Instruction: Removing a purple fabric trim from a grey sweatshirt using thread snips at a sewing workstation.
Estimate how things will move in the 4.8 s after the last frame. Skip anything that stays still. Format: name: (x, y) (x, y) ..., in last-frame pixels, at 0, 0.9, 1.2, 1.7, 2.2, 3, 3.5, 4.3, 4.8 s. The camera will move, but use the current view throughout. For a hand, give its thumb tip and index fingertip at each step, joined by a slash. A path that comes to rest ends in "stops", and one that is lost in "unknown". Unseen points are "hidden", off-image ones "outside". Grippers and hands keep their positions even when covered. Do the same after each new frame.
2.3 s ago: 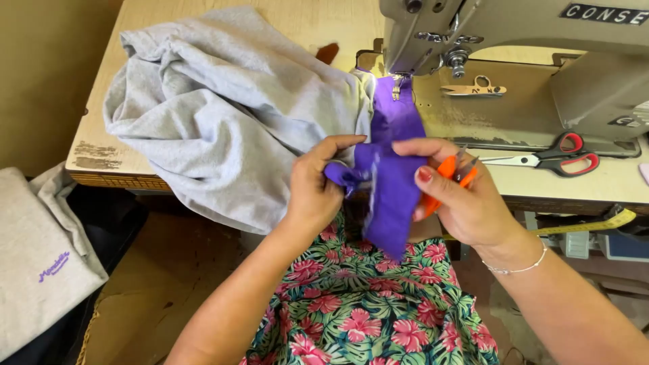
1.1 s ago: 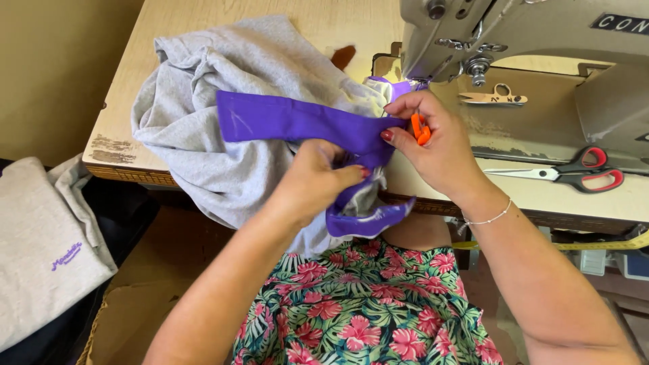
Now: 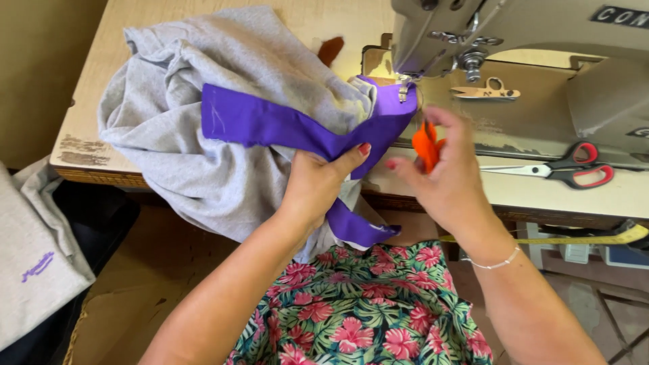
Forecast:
grey sweatshirt with purple trim: (243, 127) (243, 124) (243, 129) (247, 133) (254, 129) (254, 132) (256, 142) (262, 147) (264, 149)
orange thread snips: (426, 145) (385, 174) (382, 176) (396, 185) (417, 201) (420, 212) (427, 209) (424, 213) (429, 211)
left hand: (365, 156)/(353, 165) (339, 117)/(336, 133) (323, 133)/(327, 130) (334, 146)/(336, 140) (349, 225)/(370, 207) (392, 211)/(379, 202) (378, 217)/(374, 207) (361, 228)/(368, 223) (374, 220)/(387, 214)
right hand: (397, 162)/(433, 114) (374, 178)/(385, 149) (368, 180)/(381, 150) (367, 186)/(390, 163) (393, 172)/(392, 179) (431, 173)/(394, 189) (394, 193)/(393, 200) (381, 228)/(392, 208) (386, 223)/(397, 203)

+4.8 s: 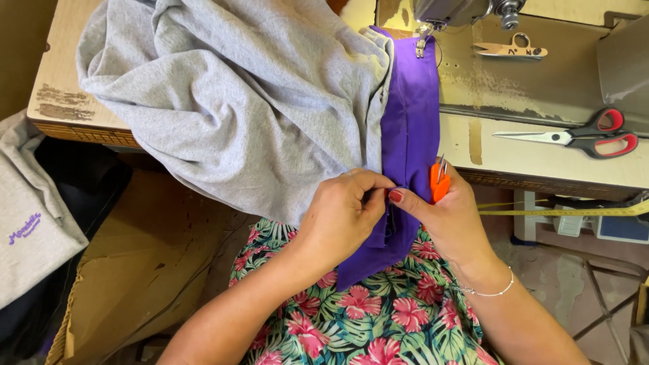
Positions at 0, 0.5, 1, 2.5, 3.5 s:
grey sweatshirt with purple trim: (264, 109) (262, 108) (259, 107) (238, 102) (242, 102)
orange thread snips: (439, 181) (440, 185) (440, 196) (388, 156) (417, 171)
left hand: (381, 190)/(395, 184) (397, 196)/(386, 193) (379, 187)/(381, 176) (314, 122)/(348, 131) (329, 129)/(341, 126)
right hand: (392, 193)/(405, 172) (401, 191)/(405, 178) (404, 205)/(413, 183) (382, 160)/(380, 128) (389, 150)/(390, 138)

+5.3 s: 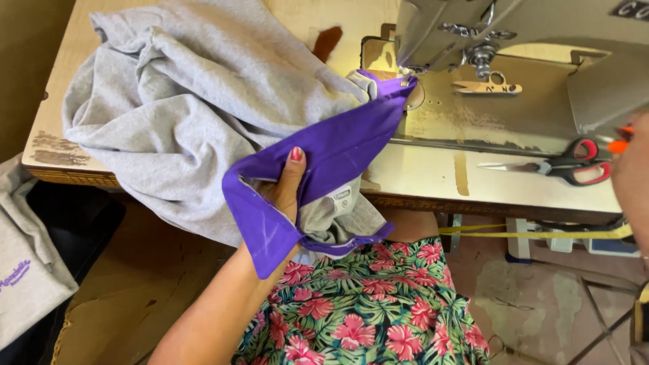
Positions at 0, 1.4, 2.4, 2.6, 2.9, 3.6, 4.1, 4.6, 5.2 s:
grey sweatshirt with purple trim: (228, 130) (224, 118) (264, 125) (257, 117) (242, 105) (232, 111) (228, 111) (231, 113) (256, 115)
orange thread snips: hidden (481, 138) (426, 171) (422, 178) (425, 135) (415, 160) (409, 143) (408, 164) (425, 139)
left hand: (296, 149)/(301, 144) (339, 187)/(343, 182) (262, 43)/(229, 22) (312, 77)/(313, 22) (381, 144)/(373, 101) (377, 167)/(377, 117) (379, 153)/(367, 114) (386, 154)/(374, 115) (409, 158)/(402, 114)

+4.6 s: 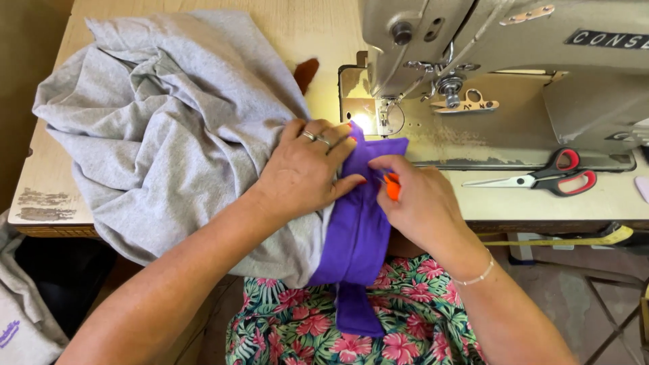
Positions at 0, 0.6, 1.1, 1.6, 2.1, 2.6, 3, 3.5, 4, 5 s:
grey sweatshirt with purple trim: (213, 150) (239, 148) (240, 149) (244, 155) (240, 163) stops
orange thread snips: (391, 187) (407, 160) (407, 128) (453, 181) (420, 176) (413, 178) (410, 179) (411, 178) (410, 179) (413, 169)
left hand: (367, 180)/(354, 142) (392, 181)/(382, 138) (391, 171)/(378, 134) (380, 258)/(373, 228) (414, 246)/(394, 195) (405, 236)/(392, 199) (403, 235)/(392, 199) (404, 235)/(392, 199) (404, 235)/(392, 198) (415, 232)/(391, 184)
right hand: (383, 188)/(376, 166) (394, 153)/(402, 138) (397, 133)/(403, 111) (430, 190)/(441, 157) (407, 180)/(409, 162) (397, 184)/(403, 164) (395, 184)/(401, 166) (396, 185)/(401, 165) (396, 188)/(403, 165) (400, 175)/(408, 156)

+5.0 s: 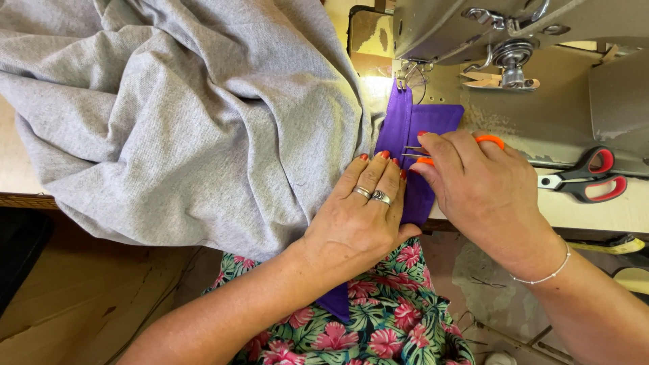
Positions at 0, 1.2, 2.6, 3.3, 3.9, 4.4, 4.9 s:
orange thread snips: (432, 155) (444, 134) (431, 139) (436, 124) stops
left hand: (421, 230)/(403, 173) (429, 233)/(408, 155) (433, 227)/(406, 151) (419, 209)/(407, 138) stops
right hand: (414, 161)/(428, 139) (423, 142)/(441, 115) (416, 146)/(431, 121) (418, 134)/(438, 110) stops

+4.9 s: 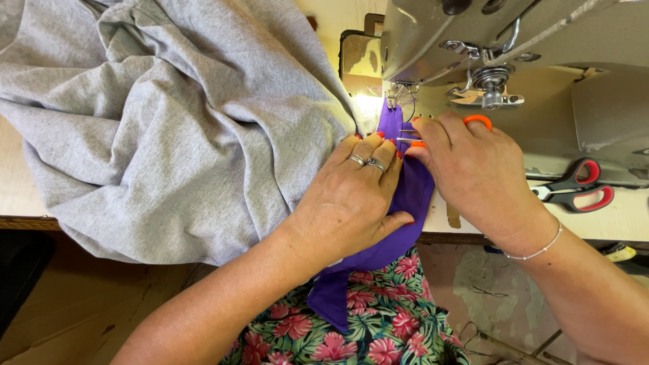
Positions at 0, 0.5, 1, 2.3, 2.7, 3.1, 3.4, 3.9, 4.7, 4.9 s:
orange thread snips: (422, 139) (421, 138) (426, 129) (424, 126) (419, 125) (416, 125) (416, 124) (414, 124) (462, 181) (453, 253)
left hand: (411, 222)/(399, 156) (410, 222)/(399, 154) (411, 221)/(399, 146) (413, 220)/(399, 151) (411, 221)/(400, 149) (411, 222)/(399, 150) (411, 221)/(399, 149) (412, 221)/(399, 149) (413, 215)/(391, 174) (409, 214)/(391, 173)
right hand: (406, 150)/(424, 128) (407, 148)/(424, 128) (408, 140)/(426, 115) (406, 135)/(429, 113) (406, 134)/(430, 117) (411, 127)/(434, 128) (406, 130)/(438, 133) (409, 131)/(435, 132) (429, 199)/(450, 159) (420, 253)/(436, 245)

